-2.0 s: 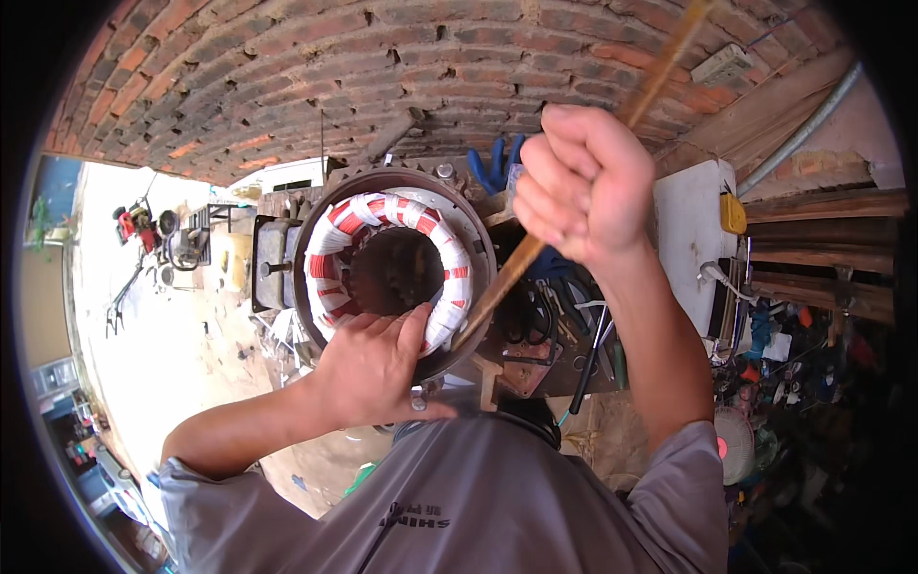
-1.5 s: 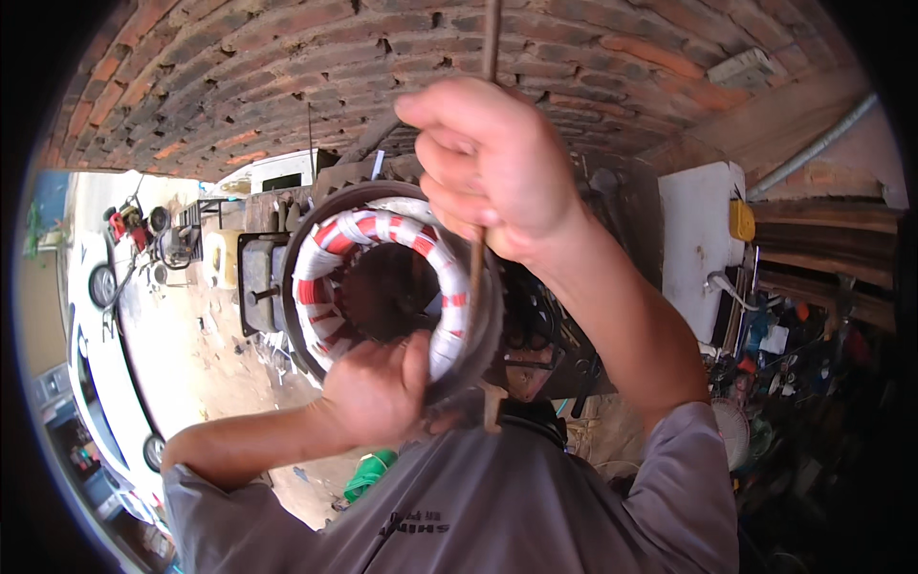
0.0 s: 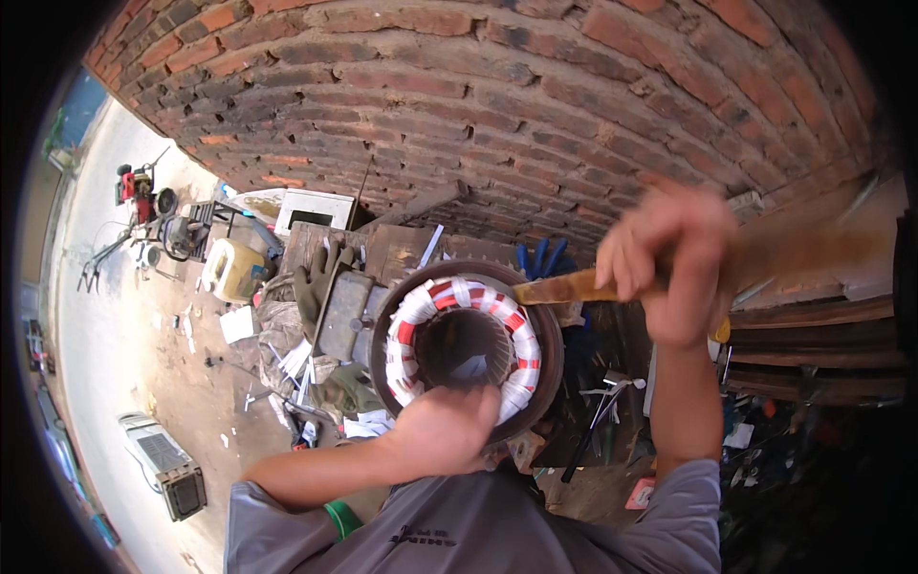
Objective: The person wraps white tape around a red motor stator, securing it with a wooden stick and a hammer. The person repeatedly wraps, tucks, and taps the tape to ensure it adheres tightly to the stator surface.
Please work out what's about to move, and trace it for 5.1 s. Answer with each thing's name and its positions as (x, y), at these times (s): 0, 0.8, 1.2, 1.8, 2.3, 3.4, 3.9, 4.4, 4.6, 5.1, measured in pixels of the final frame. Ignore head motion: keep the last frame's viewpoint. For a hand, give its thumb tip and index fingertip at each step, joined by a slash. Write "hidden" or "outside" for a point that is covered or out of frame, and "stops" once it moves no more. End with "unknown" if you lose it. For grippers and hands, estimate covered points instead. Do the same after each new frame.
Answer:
flat wooden stick: (681, 277) (576, 260) (569, 249) (524, 219) (532, 293) (591, 270) (635, 275) (618, 397) (579, 418) (667, 470)
left hand: (487, 448)/(480, 404) (492, 436)/(502, 398) (493, 443)/(501, 405) (493, 439)/(499, 399) (495, 439)/(504, 401) (486, 437)/(495, 401) (499, 455)/(490, 401) (498, 451)/(486, 397) (498, 455)/(489, 397) (436, 455)/(415, 365)
right hand: (711, 253)/(639, 224) (596, 206)/(601, 275) (585, 180)/(606, 251) (519, 146)/(558, 224) (542, 271)/(565, 328) (628, 203)/(633, 267) (663, 205)/(654, 268) (689, 418)/(640, 445) (637, 462)/(593, 477) (776, 467)/(725, 512)

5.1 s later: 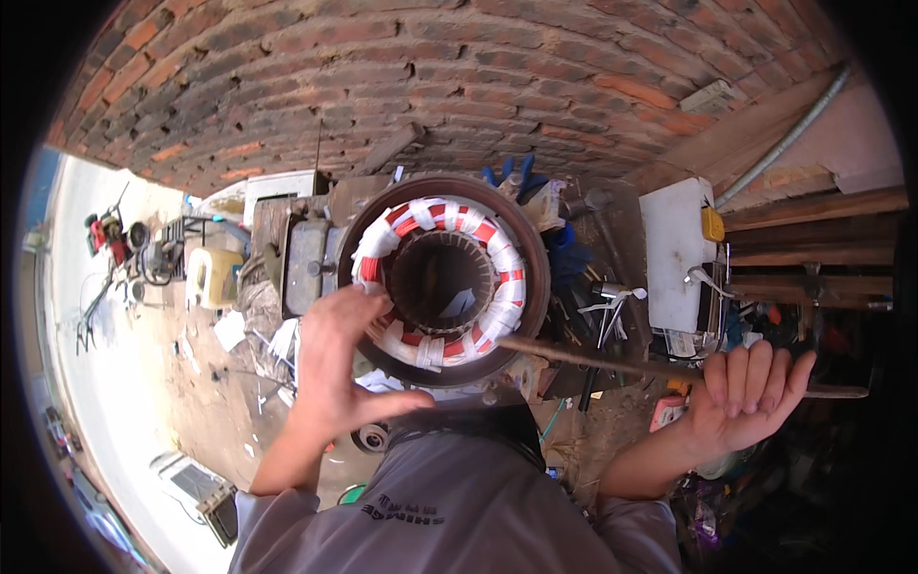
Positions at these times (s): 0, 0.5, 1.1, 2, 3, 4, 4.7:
flat wooden stick: (688, 375) (617, 423) (560, 434) (607, 303) (587, 310) stops
ball-peen hammer: (610, 247) (610, 247) (610, 247) (610, 247) (610, 247) (595, 249) (633, 236)
yellow-faced mallet with metal shaft: (598, 352) (598, 352) (598, 352) (598, 352) (589, 345) (657, 388) (648, 400)
left hand: (430, 402)/(380, 304) (456, 411)/(426, 331) (454, 398)/(420, 336) (457, 382)/(420, 339) (491, 461)/(465, 438) (614, 242)/(590, 242) (647, 200)/(633, 205)
right hand: (809, 354)/(764, 414) (746, 415)/(690, 459) (645, 450)/(586, 470) (655, 258)/(645, 323) (579, 342)/(589, 340) (642, 402)/(640, 406) (638, 413)/(637, 412)

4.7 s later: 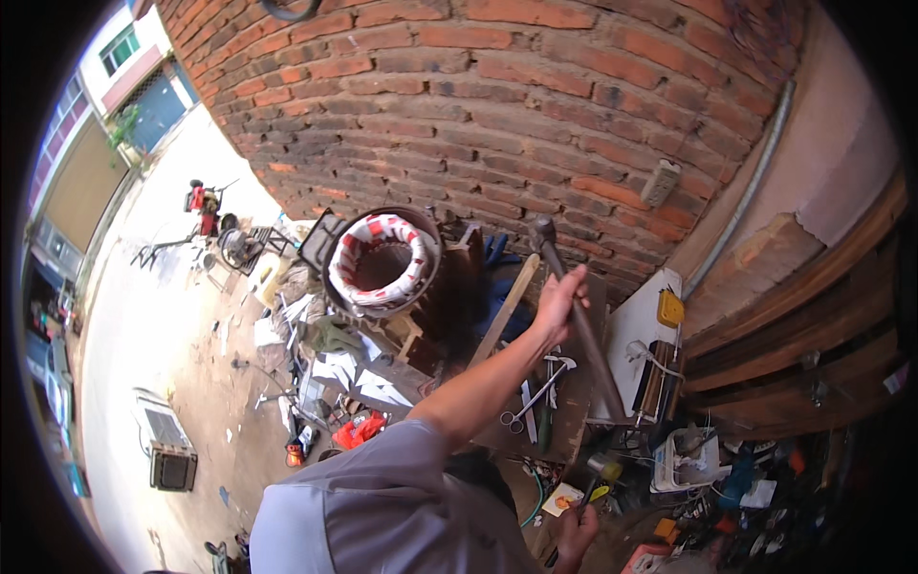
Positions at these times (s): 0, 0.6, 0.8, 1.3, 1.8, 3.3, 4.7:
ball-peen hammer: (571, 301) (319, 279) (235, 226) (248, 204) (267, 193) (276, 181) (269, 211)
yellow-faced mallet with metal shaft: (585, 499) (562, 431) (546, 400) (514, 297) (500, 253) (368, 301) (422, 247)
left hand: (583, 268)/(574, 274) (244, 173)/(271, 208) (142, 163)/(158, 188) (192, 166)/(209, 173) (249, 164)/(245, 180) (298, 170)/(280, 175) (259, 187)/(247, 200)
right hand: (570, 510)/(569, 508) (552, 439)/(547, 436) (541, 407)/(540, 399) (511, 332)/(497, 339) (511, 282)/(526, 258) (430, 319)/(465, 298) (417, 275)/(435, 254)

